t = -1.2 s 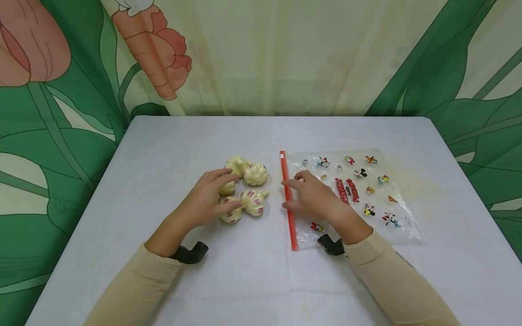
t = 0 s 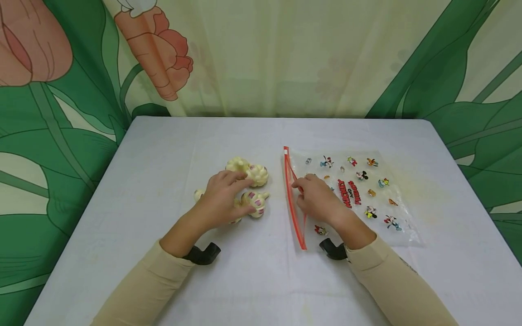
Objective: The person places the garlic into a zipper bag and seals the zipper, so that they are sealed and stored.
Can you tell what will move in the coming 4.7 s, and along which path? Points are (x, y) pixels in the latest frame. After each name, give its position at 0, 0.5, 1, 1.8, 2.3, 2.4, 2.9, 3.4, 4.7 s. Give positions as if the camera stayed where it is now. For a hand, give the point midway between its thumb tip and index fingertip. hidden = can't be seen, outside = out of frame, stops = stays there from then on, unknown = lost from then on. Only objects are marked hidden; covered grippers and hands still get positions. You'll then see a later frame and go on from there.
clear cartoon-printed bag with red zipper: (350, 197) (350, 196) (347, 194) (348, 194) (340, 192) stops
garlic bulb: (254, 204) (255, 203) (258, 205) (279, 200) (281, 200) (281, 200) (278, 206) (277, 207) (294, 196)
left hand: (257, 198) (258, 204) (261, 205) (281, 203) (285, 198) (284, 199) (283, 205) (282, 206) (295, 194)
right hand: (299, 192) (302, 187) (301, 187) (299, 189) (300, 188) (303, 187) (310, 184) (311, 188) (312, 184)

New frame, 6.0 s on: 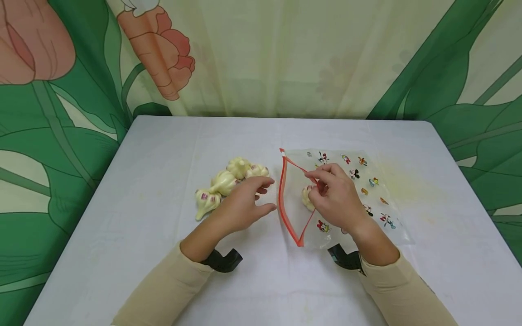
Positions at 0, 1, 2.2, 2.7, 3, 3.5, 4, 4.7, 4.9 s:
garlic bulb: hidden (234, 211) (239, 212) (260, 203) (276, 198) (295, 198) (299, 193) hidden hidden
left hand: (277, 196) (237, 213) (240, 213) (259, 203) (274, 199) (294, 195) (303, 198) (311, 201) (315, 199)

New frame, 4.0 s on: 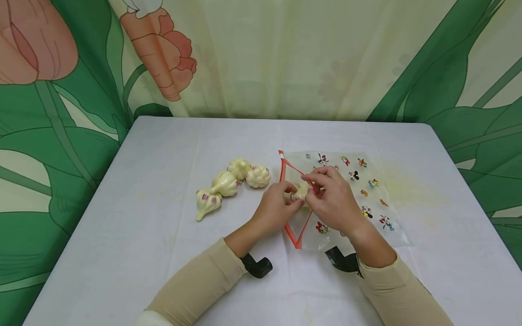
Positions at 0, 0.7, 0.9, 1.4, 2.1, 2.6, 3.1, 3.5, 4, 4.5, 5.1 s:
garlic bulb: (208, 202) (208, 202) (208, 202) (208, 202) (208, 202) (208, 202) (208, 203) (208, 204) (198, 204) (204, 194) (237, 191)
left hand: (303, 199) (312, 202) (316, 200) (307, 197) (253, 195) (211, 195) (209, 196) (210, 200) (201, 202) (205, 196) (235, 193)

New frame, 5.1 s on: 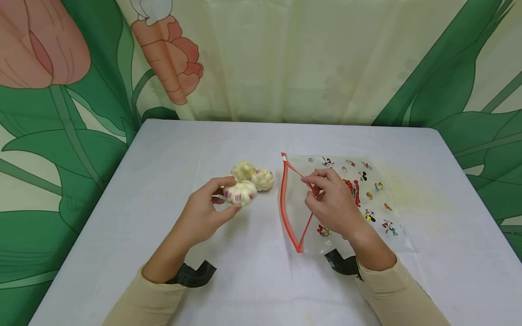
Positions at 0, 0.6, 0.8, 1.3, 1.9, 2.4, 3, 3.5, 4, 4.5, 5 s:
garlic bulb: (240, 193) (271, 197) (286, 200) (296, 201) (300, 210) (301, 211) hidden hidden hidden hidden hidden
left hand: (239, 195) (269, 199) (285, 203) (300, 204) (305, 212) (300, 217) (311, 219) (313, 219) (293, 204) (259, 189) (233, 184)

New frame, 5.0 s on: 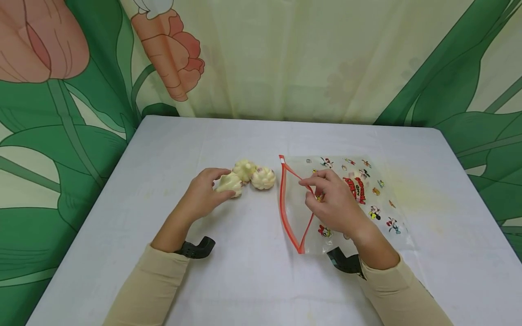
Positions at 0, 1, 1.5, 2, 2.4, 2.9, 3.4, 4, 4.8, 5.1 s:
garlic bulb: (230, 186) (232, 190) (239, 197) (259, 201) (274, 198) (294, 198) (302, 196) (305, 199) hidden hidden
left hand: (234, 183) (225, 189) (230, 195) (245, 200) (261, 203) (283, 204) (294, 203) (306, 204) (313, 203) (313, 204)

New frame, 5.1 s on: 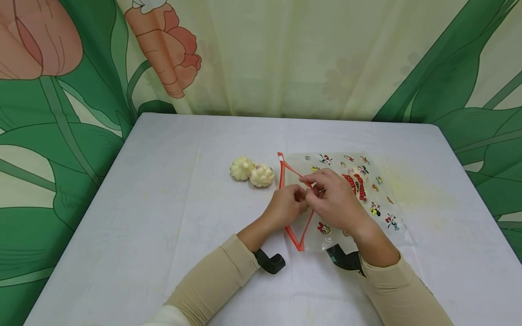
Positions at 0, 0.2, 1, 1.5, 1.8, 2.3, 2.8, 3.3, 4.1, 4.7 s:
garlic bulb: (242, 168) (242, 168) (242, 168) (242, 168) (242, 168) (242, 168) (244, 167) (236, 162) (248, 179) (277, 195)
left hand: (312, 201) (316, 206) (294, 195) (259, 165) (248, 159) (248, 162) (247, 162) (238, 156) (248, 164) (267, 192)

